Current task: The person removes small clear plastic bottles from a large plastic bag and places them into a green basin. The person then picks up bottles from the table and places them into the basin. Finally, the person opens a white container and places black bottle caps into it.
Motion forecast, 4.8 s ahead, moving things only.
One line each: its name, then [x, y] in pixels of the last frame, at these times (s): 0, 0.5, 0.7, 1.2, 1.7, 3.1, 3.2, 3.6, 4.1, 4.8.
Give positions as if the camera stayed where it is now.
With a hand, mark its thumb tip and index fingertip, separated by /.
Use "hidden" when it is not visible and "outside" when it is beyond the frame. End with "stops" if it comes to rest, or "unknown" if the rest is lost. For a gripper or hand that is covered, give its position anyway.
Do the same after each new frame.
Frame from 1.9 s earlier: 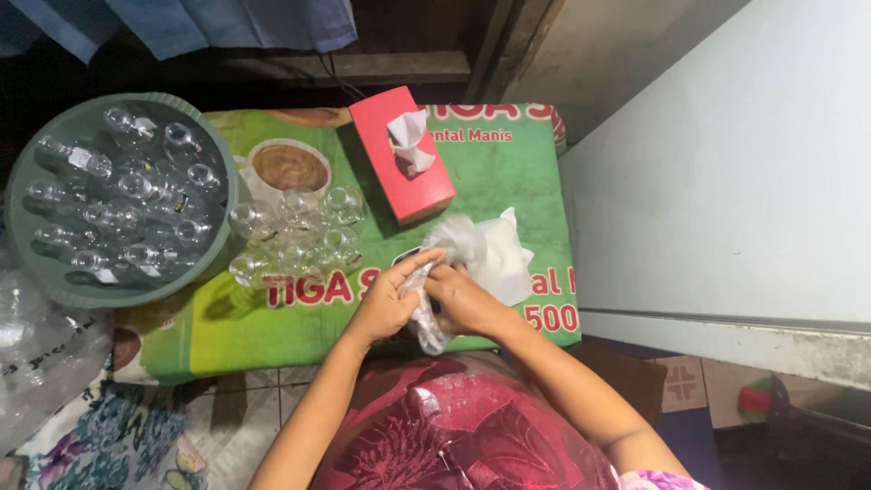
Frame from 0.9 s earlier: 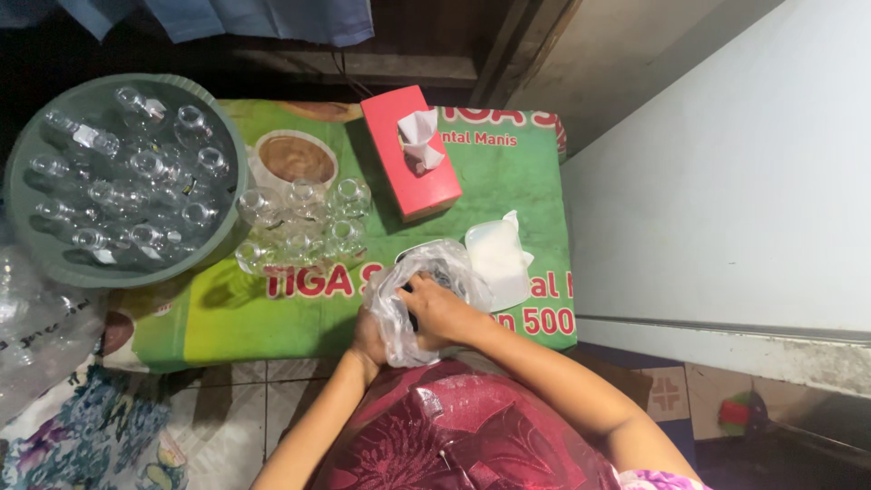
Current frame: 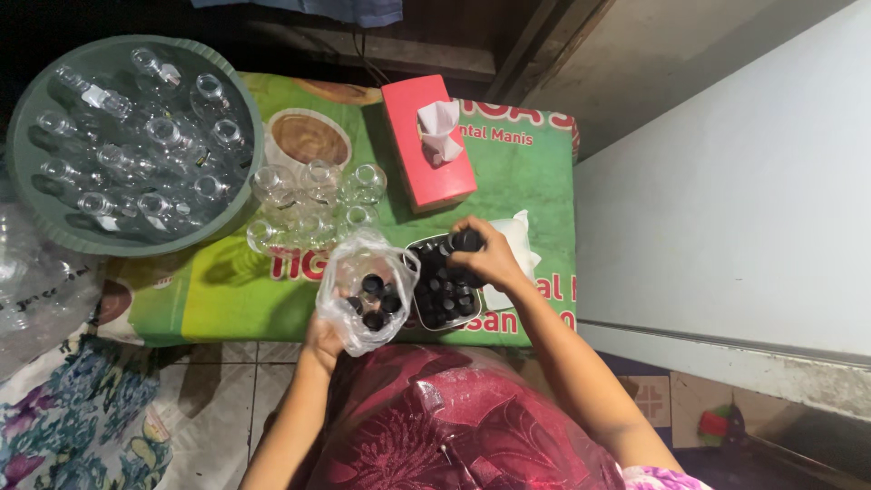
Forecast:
small clear plastic bag: [366, 290] [373, 287] [382, 289] [408, 230] [401, 222] [384, 271] [387, 272] [340, 267] [354, 268] [500, 226]
handful of black bottle caps: [465, 241] [442, 263] hidden hidden hidden hidden hidden hidden hidden hidden
handful of black bottle caps: [376, 302] [379, 295] [387, 295] hidden hidden [414, 281] [417, 278] [466, 238] hidden hidden
left hand: [337, 286]/[353, 280] [337, 283]/[350, 279] [345, 280]/[355, 283] [369, 208]/[388, 207] [370, 212]/[386, 206] [365, 258]/[383, 249] [367, 254]/[388, 247] [305, 254]/[326, 239] [321, 253]/[339, 239] [403, 263]/[403, 262]
right hand: [450, 262]/[453, 235] [433, 292]/[428, 261] [450, 264]/[445, 245] [383, 267]/[369, 221] [418, 234]/[407, 209] [399, 294]/[391, 264] [405, 293]/[396, 267] [451, 242]/[454, 228] [431, 274]/[437, 245] [496, 239]/[500, 221]

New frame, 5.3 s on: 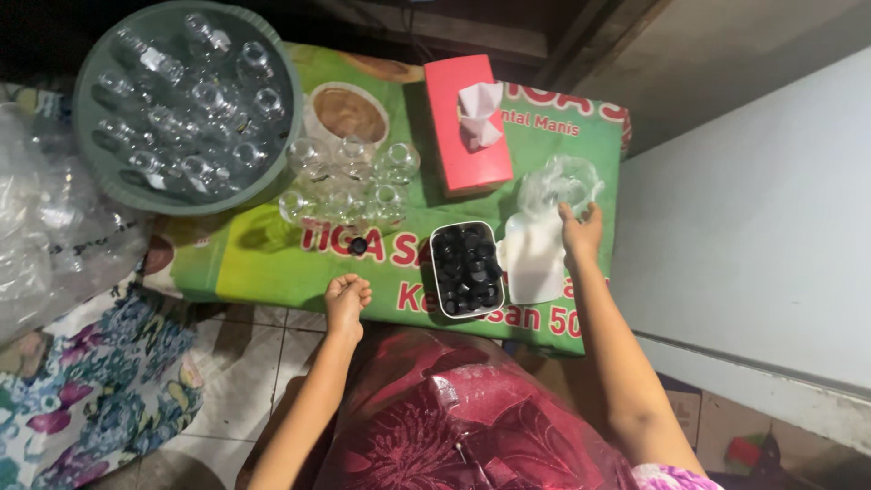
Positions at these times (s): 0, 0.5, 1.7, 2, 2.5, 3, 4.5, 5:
small clear plastic bottle: [299, 206] [299, 206] [299, 209] [305, 199] [294, 209] [285, 221] [263, 224] [263, 224]
black bottle cap: [358, 246] [356, 247] [313, 211] [286, 190] [283, 197] hidden [257, 216] [257, 216]
left hand: [360, 280]/[355, 277] [371, 282]/[365, 263] [289, 234]/[267, 200] [300, 213]/[281, 175] [301, 219]/[278, 193] [294, 221]/[279, 204] [329, 218]/[313, 193] [339, 228]/[328, 189]
right hand: [560, 204]/[590, 201] [475, 257]/[479, 246] [311, 225]/[311, 200] [285, 206]/[286, 178] [286, 210]/[274, 185] [266, 219]/[248, 199] [450, 247]/[443, 237] [358, 207]/[365, 190]

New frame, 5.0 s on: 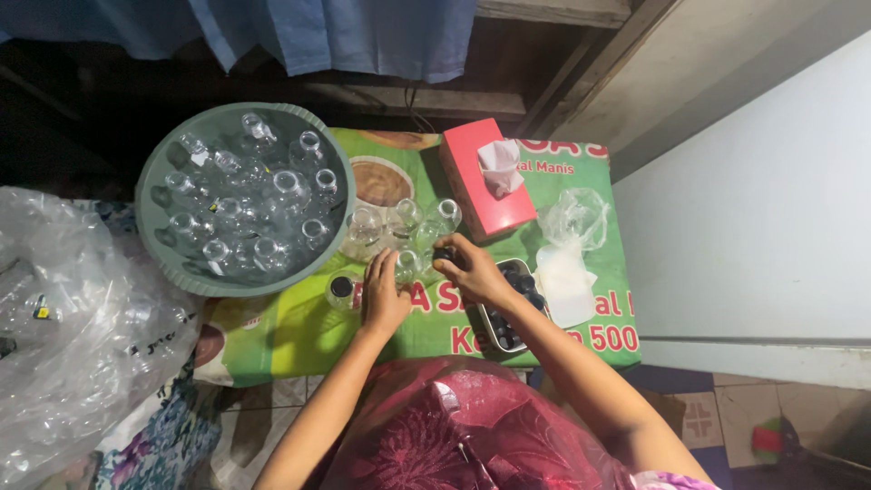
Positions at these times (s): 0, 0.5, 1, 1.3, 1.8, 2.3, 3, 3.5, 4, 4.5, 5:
small clear plastic bottle: [344, 293] [344, 293] [344, 293] [344, 293] [344, 293] [344, 293] [324, 291] [318, 285] [351, 162] [390, 162] [393, 170]
small clear plastic bottle: [406, 268] [403, 263] [405, 279] [404, 282] [406, 284] [396, 292] [370, 290] [347, 281] [388, 157] [415, 154] [414, 157]
black bottle cap: [340, 286] [340, 286] [340, 286] [340, 286] [340, 286] [340, 286] hidden hidden [357, 143] hidden hidden
black bottle cap: [444, 253] [405, 256] [402, 273] [402, 275] [405, 280] [399, 283] [367, 280] [337, 271] [374, 129] [416, 132] [416, 138]
left hand: [405, 287]/[394, 252] [414, 272]/[395, 246] [417, 285]/[402, 264] [416, 288]/[401, 266] [417, 289]/[402, 270] [382, 294]/[386, 284] [341, 286]/[339, 277] [332, 285]/[334, 271] [362, 158]/[367, 122] [390, 162]/[392, 137] [396, 172]/[394, 145]
right hand: [435, 265]/[437, 249] [409, 252]/[404, 243] [412, 268]/[405, 263] [416, 277]/[406, 264] [415, 276]/[408, 267] [404, 294]/[403, 266] [380, 292]/[380, 268] [359, 290]/[360, 265] [412, 176]/[414, 144] [418, 169]/[424, 147] [419, 178]/[425, 152]

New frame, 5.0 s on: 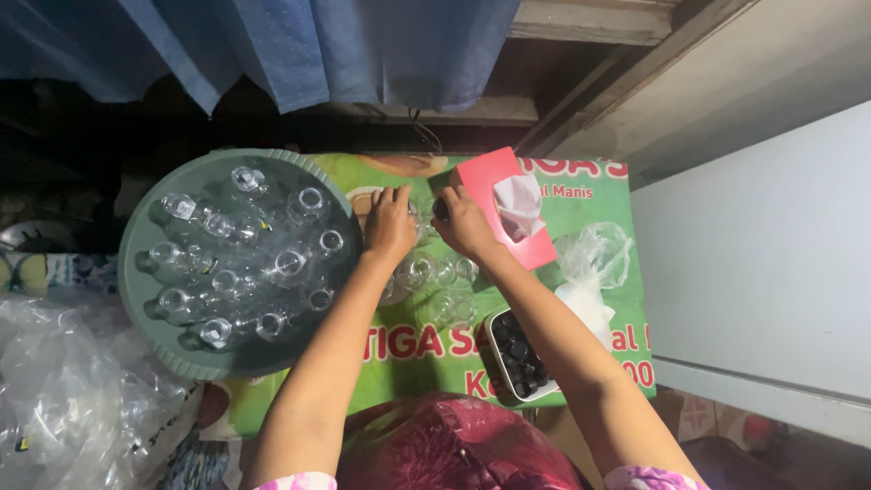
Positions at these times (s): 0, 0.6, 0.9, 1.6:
red tissue box: [506, 211] [511, 216] [512, 214] [549, 208]
left hand: [409, 218]/[406, 189] [418, 227]/[409, 191] [428, 238]/[419, 205] [439, 314]/[438, 291]
right hand: [434, 224]/[441, 196] [484, 230]/[493, 207] [483, 241]/[501, 217] [519, 306]/[523, 298]

